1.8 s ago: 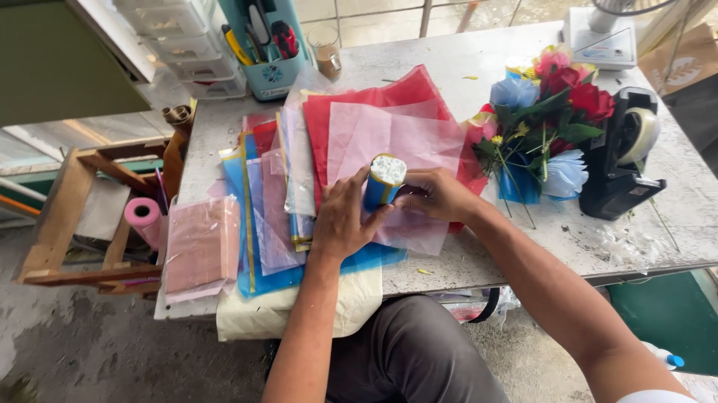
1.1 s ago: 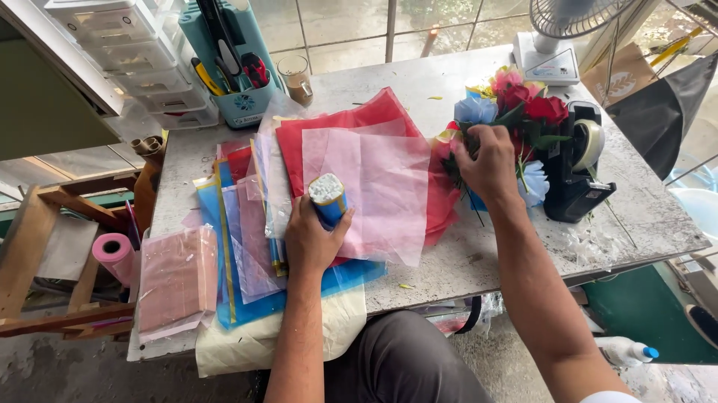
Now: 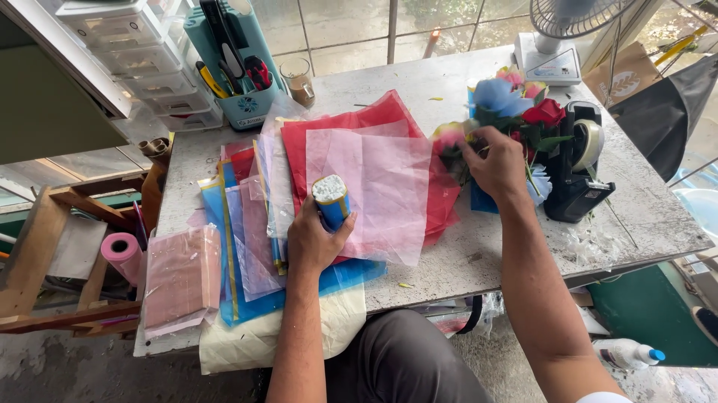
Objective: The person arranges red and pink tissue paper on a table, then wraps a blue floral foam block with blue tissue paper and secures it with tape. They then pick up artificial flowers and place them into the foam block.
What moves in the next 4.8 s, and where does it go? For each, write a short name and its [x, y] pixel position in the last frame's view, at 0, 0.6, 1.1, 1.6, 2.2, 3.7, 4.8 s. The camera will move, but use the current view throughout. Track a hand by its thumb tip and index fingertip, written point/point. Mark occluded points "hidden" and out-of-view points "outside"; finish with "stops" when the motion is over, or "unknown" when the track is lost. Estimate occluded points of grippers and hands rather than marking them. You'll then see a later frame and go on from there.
blue-wrapped foam block: [331, 201] [332, 202] [331, 201] [331, 198] [329, 196] [341, 193] [347, 195]
small yellow flower bud: hidden hidden [543, 117] [471, 162] [408, 201] stops
yellow daisy sprig: hidden hidden hidden hidden hidden [477, 122] [513, 121]
light blue rose: [499, 98] [448, 110] [448, 110] [448, 110] [448, 110] [402, 131] [402, 143]
right hand: [463, 143]/[473, 132] [453, 155]/[458, 151] [560, 117]/[563, 108] [433, 177]/[433, 156] [460, 173]/[462, 158] [476, 154]/[472, 150] [501, 138]/[493, 137]

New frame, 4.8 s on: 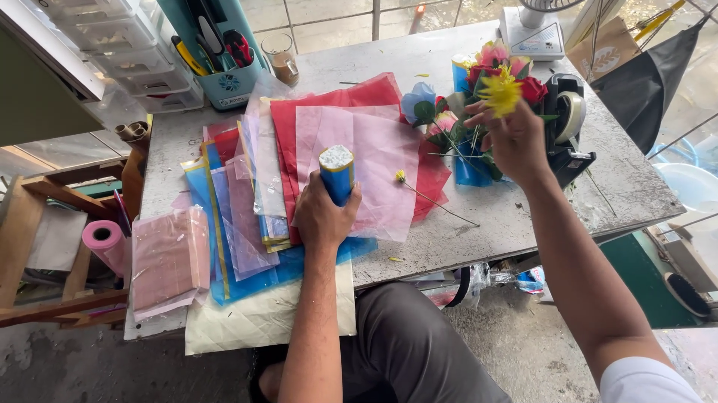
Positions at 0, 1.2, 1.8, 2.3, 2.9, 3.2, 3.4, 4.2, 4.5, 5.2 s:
yellow daisy sprig: [500, 93] [387, 193] stops
small orange flower: hidden hidden [500, 79] [409, 201] stops
small white flower: hidden hidden hidden hidden hidden hidden [492, 31] [407, 187] stops
large yellow chrysanthemum: hidden hidden hidden hidden hidden hidden hidden [498, 75] [493, 76] outside
red rose with leaves: [482, 78] [482, 78] [482, 78] [482, 78] [433, 78] [416, 81] stops
right hand: [489, 110]/[481, 111] [463, 126]/[463, 114] [485, 97]/[484, 90] [475, 127]/[468, 116] [477, 59]/[493, 79] [487, 78]/[486, 76] [487, 52]/[488, 44] [486, 97]/[509, 92] [489, 100]/[503, 91] outside

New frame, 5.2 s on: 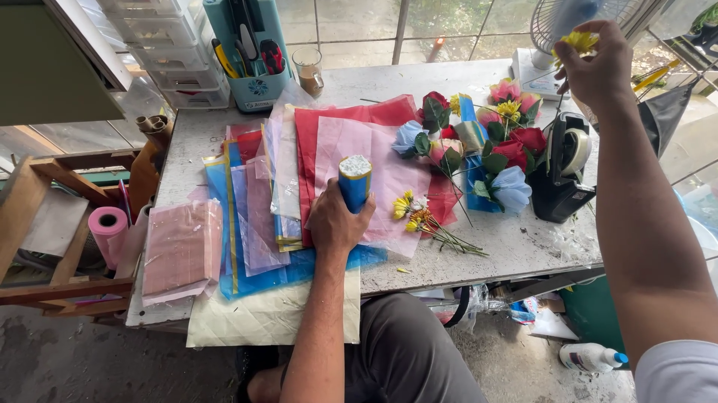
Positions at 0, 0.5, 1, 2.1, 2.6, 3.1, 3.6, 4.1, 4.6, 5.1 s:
large yellow chrysanthemum: [576, 47] [523, 102] hidden [574, 34] [592, 30] [356, 191] [516, 92] [511, 125] stops
long-stemmed yellow chrysanthemum: hidden hidden hidden hidden hidden hidden hidden hidden outside [382, 84]
right hand: [558, 45]/[577, 31] [522, 111]/[518, 94] [528, 127]/[523, 121] [546, 69]/[543, 59] [555, 60]/[540, 64] [387, 179]/[369, 179] [530, 107]/[535, 95] [503, 129]/[504, 126] [541, 68]/[530, 70] [413, 168]/[398, 177]

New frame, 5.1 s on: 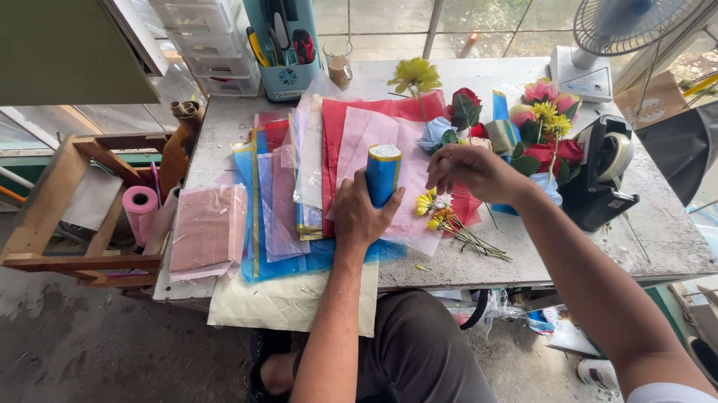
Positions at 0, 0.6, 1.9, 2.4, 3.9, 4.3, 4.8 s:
small yellow flower on a thin stem: [434, 223] [434, 223] [434, 223] [434, 223] [480, 176] [484, 162] [452, 155]
long-stemmed yellow chrysanthemum: [415, 76] [413, 119] [509, 77] [523, 115] stops
right hand: [441, 164]/[425, 173] [426, 174]/[413, 181] [533, 133]/[528, 129] [535, 158]/[560, 137] [482, 205]/[479, 201] [480, 189]/[473, 189] [461, 183]/[457, 175]

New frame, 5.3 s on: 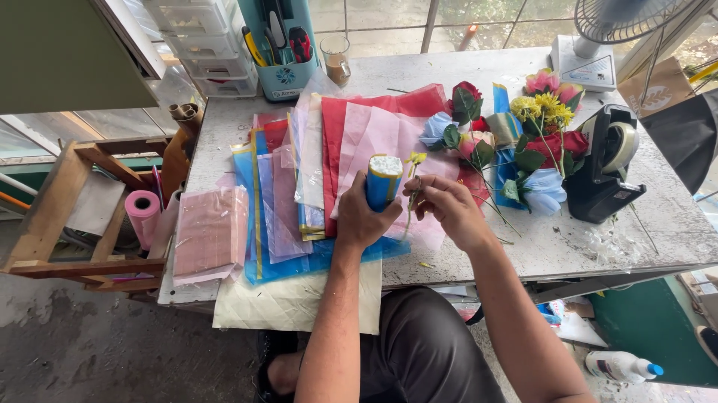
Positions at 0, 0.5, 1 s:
blue-wrapped foam block: [383, 181] [370, 188] [353, 182]
small yellow flower on a thin stem: [417, 159] [389, 199] hidden
left hand: [401, 200]/[377, 178] [395, 204]/[385, 195] [371, 194]/[372, 180]
right hand: [428, 191]/[409, 184] [394, 201]/[389, 201] [408, 211]/[398, 207]

